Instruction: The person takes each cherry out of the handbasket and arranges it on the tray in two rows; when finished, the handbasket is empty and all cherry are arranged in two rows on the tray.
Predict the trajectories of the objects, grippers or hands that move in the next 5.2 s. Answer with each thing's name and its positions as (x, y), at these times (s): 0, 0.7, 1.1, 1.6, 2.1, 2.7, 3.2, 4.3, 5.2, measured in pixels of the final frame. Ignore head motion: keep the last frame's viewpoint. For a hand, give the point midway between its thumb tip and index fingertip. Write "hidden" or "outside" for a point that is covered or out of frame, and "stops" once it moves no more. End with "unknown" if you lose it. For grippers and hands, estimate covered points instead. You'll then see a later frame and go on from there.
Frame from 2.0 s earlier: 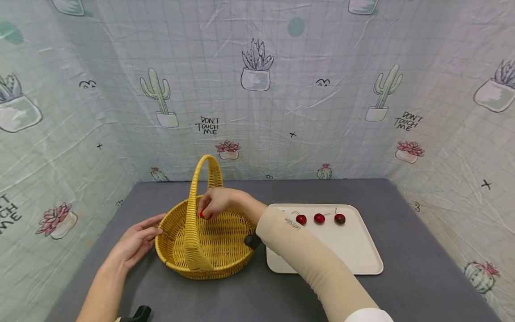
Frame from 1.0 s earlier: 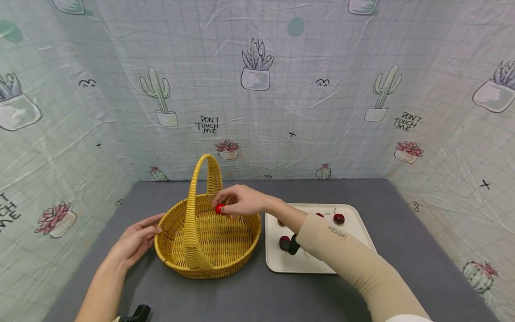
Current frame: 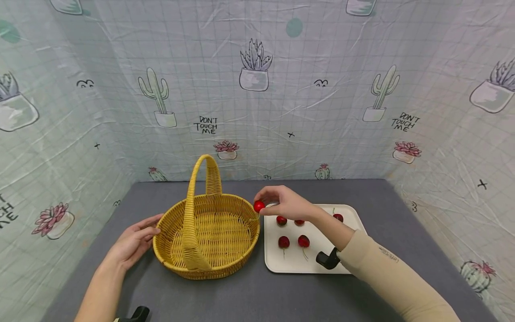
bright red cherry: (259, 207) (291, 211) (308, 218) (321, 229) (323, 239) stops
right hand: (256, 208) (289, 214) (306, 220) (318, 232) (320, 242) (320, 243) (317, 231) (248, 222) (198, 243)

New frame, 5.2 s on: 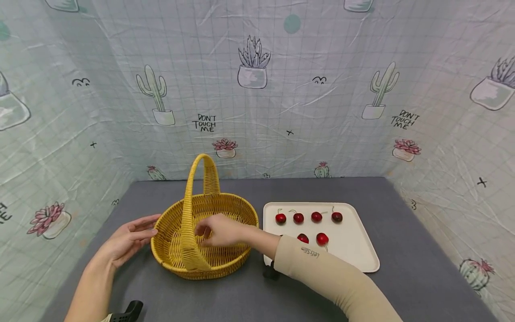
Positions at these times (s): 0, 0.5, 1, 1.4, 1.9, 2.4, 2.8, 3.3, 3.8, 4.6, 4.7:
dark red cherry: hidden hidden hidden (197, 240) (202, 231) (219, 216) (229, 207) (241, 201) (256, 200) (284, 204) (289, 205)
right hand: (196, 242) (196, 242) (195, 246) (194, 249) (196, 235) (212, 221) (221, 212) (237, 203) (253, 200) (283, 205) (288, 206)

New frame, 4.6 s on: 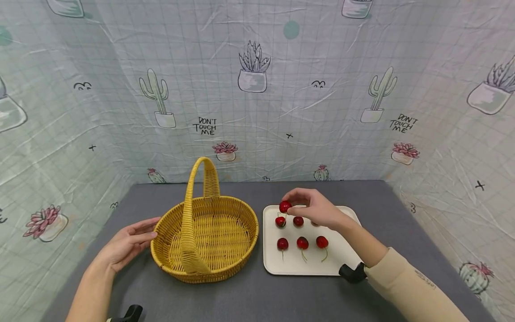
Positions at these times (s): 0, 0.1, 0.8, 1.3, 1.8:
dark red cherry: (285, 207) (289, 208) (318, 217) (334, 225) (341, 235)
right hand: (283, 207) (288, 209) (318, 217) (332, 226) (340, 236)

